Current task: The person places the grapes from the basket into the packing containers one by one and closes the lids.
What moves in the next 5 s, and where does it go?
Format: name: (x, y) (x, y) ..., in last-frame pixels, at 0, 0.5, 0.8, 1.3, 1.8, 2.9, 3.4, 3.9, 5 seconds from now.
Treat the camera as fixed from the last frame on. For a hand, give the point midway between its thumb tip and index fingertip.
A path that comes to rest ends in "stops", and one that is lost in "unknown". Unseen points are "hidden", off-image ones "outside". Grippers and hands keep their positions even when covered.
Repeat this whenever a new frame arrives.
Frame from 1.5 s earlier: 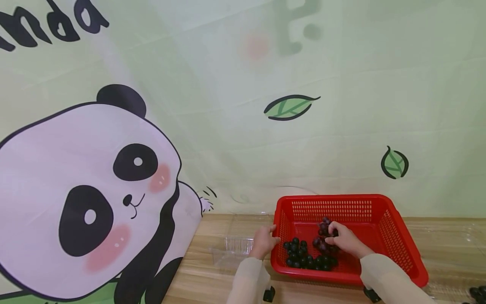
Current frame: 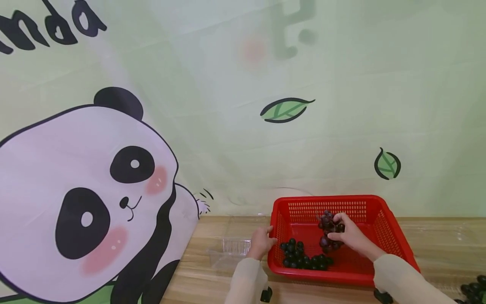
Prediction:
purple grape bunch: (330, 231) (336, 228) (340, 225) (348, 220) (366, 215) (420, 223) (441, 236) (454, 253) (472, 285)
right hand: (320, 221) (325, 218) (328, 216) (336, 211) (354, 207) (405, 214) (424, 223) (435, 237) (450, 267)

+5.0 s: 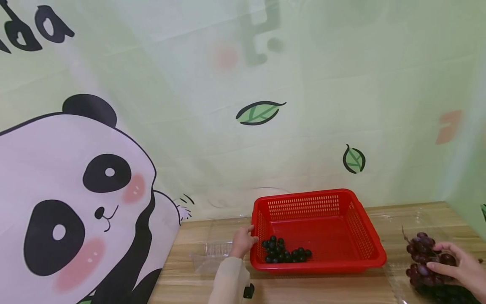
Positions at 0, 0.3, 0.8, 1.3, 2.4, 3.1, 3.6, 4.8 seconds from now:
purple grape bunch: (427, 261) (427, 267) (425, 271) (419, 273) (407, 276) stops
right hand: (409, 247) (409, 252) (405, 257) (397, 258) (384, 260) (384, 260) (385, 259) (398, 249)

